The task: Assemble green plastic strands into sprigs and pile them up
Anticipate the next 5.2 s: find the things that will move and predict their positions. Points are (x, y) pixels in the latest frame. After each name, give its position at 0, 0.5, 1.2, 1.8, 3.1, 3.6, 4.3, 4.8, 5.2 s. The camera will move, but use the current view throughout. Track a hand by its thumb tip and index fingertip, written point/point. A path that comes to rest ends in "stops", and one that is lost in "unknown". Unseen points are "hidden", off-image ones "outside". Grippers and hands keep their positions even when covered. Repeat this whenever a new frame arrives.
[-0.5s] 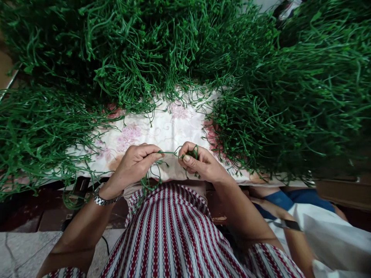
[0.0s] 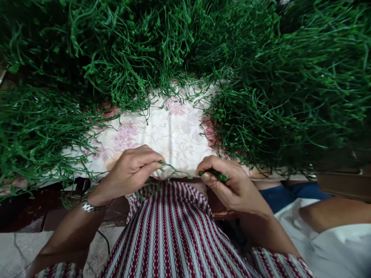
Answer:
green plastic strand sprig: (183, 171) (172, 152) (168, 156) (174, 184) (167, 160) (165, 152) (172, 157) (172, 178) (173, 188)
left hand: (154, 165)/(159, 168) (169, 148)/(167, 150) (166, 158)/(165, 159) (168, 177)/(167, 188) (162, 154)/(158, 157) (167, 145)/(162, 146) (169, 158)/(169, 155) (167, 182)/(156, 184) (167, 194)/(154, 191)
right hand: (210, 168)/(207, 172) (166, 162)/(167, 159) (168, 160)/(169, 161) (176, 186)/(192, 189) (185, 167)/(187, 171) (169, 163)/(168, 152) (168, 163)/(170, 165) (175, 185)/(187, 188) (172, 201)/(184, 201)

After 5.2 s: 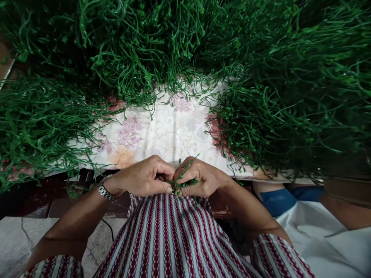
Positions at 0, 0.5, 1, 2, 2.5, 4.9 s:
green plastic strand sprig: (177, 182) (181, 179) (177, 154) (175, 142) (174, 146) outside
left hand: (171, 188)/(158, 184) (173, 188)/(160, 188) (175, 154)/(168, 160) (174, 137)/(168, 144) (173, 134)/(169, 141) unknown
right hand: (176, 195)/(188, 196) (182, 189)/(192, 186) (174, 162)/(176, 164) (180, 145)/(178, 147) (176, 153)/(177, 158) outside

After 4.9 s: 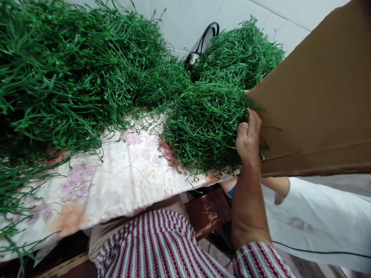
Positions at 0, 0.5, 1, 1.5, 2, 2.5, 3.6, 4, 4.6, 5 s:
green plastic strand bunch: hidden hidden hidden hidden (89, 140) (116, 200) (125, 190) (122, 194) (124, 195) (121, 190)

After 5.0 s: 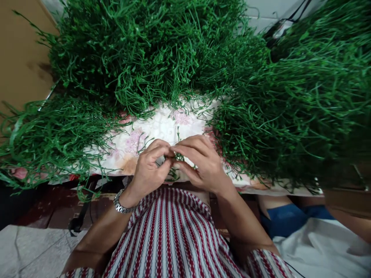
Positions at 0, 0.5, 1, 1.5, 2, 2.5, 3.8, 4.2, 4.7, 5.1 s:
green plastic strand bunch: (176, 158) (178, 167) (174, 161) (174, 161) (176, 158) (179, 159) (167, 153) stops
left hand: (171, 158)/(175, 160) (173, 163)/(177, 168) (167, 152)/(174, 154) (169, 159)/(173, 161) (170, 161)/(169, 167) (165, 166)/(165, 177) (165, 153)/(163, 156) (169, 153)/(166, 157) stops
right hand: (178, 165)/(175, 151) (184, 162)/(182, 164) (181, 165)/(183, 166) (179, 160)/(177, 158) (178, 165)/(179, 165) (181, 175)/(183, 174) (168, 160)/(169, 162) (168, 159)/(167, 158) (171, 160)/(170, 162) (164, 161)/(171, 164)

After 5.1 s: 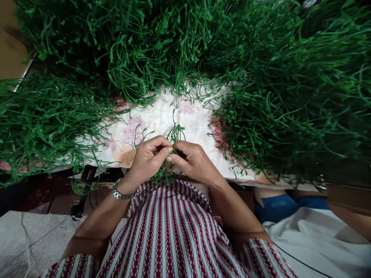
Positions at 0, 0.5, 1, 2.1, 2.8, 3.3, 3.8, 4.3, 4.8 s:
green plastic strand bunch: (173, 147) (174, 147) (173, 144) (180, 142) (175, 145) (170, 139) (174, 143) (171, 137) (175, 144)
left hand: (170, 148)/(170, 152) (171, 150)/(167, 155) (170, 144)/(168, 150) (179, 140)/(176, 146) (181, 148)/(177, 142) (173, 142)/(169, 142) (179, 146)/(171, 149) (175, 138)/(170, 141) (178, 146)/(172, 148)
right hand: (167, 155)/(174, 157) (166, 161)/(176, 165) (169, 156)/(180, 164) (176, 154)/(188, 165) (175, 151)/(184, 159) (173, 151)/(183, 160) (172, 164)/(182, 169) (174, 153)/(178, 157) (171, 166)/(173, 170)

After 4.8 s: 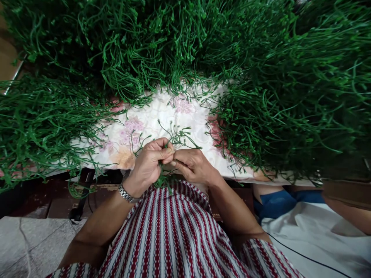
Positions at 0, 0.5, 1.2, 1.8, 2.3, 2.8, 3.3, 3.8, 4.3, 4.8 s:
green plastic strand bunch: (172, 144) (170, 136) (164, 131) (167, 128) (174, 139) (174, 140) (172, 134) (175, 136) (177, 138) (183, 136)
left hand: (175, 146)/(170, 148) (171, 138)/(168, 138) (167, 135)/(163, 136) (167, 129)/(166, 133) (173, 133)/(169, 138) (168, 134)/(167, 139) (164, 130)/(164, 135) (164, 132)/(163, 137) (169, 135)/(171, 140) (175, 142)/(181, 134)
right hand: (169, 167)/(171, 170) (176, 150)/(175, 155) (174, 148)/(171, 151) (168, 151)/(167, 154) (173, 158)/(168, 161) unknown

